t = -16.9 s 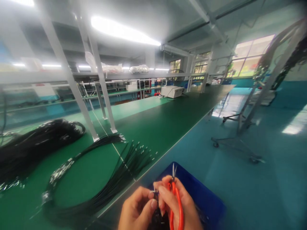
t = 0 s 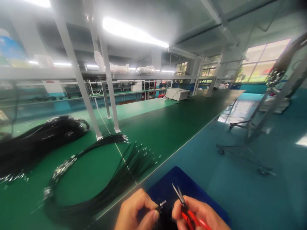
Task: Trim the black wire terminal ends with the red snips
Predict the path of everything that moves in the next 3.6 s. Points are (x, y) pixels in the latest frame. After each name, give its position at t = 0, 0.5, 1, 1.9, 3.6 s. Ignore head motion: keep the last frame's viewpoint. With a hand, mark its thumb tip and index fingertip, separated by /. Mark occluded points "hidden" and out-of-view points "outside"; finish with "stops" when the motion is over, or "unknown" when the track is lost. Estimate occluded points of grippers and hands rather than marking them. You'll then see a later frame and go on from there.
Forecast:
red snips: hidden hidden (191, 188) (193, 199) (178, 199)
black wire with metal terminal: hidden hidden hidden (169, 205) (158, 214)
left hand: (156, 210)/(154, 214) (140, 208)/(143, 207) (119, 186)/(123, 188) (170, 205)/(165, 210) (159, 199)/(162, 208)

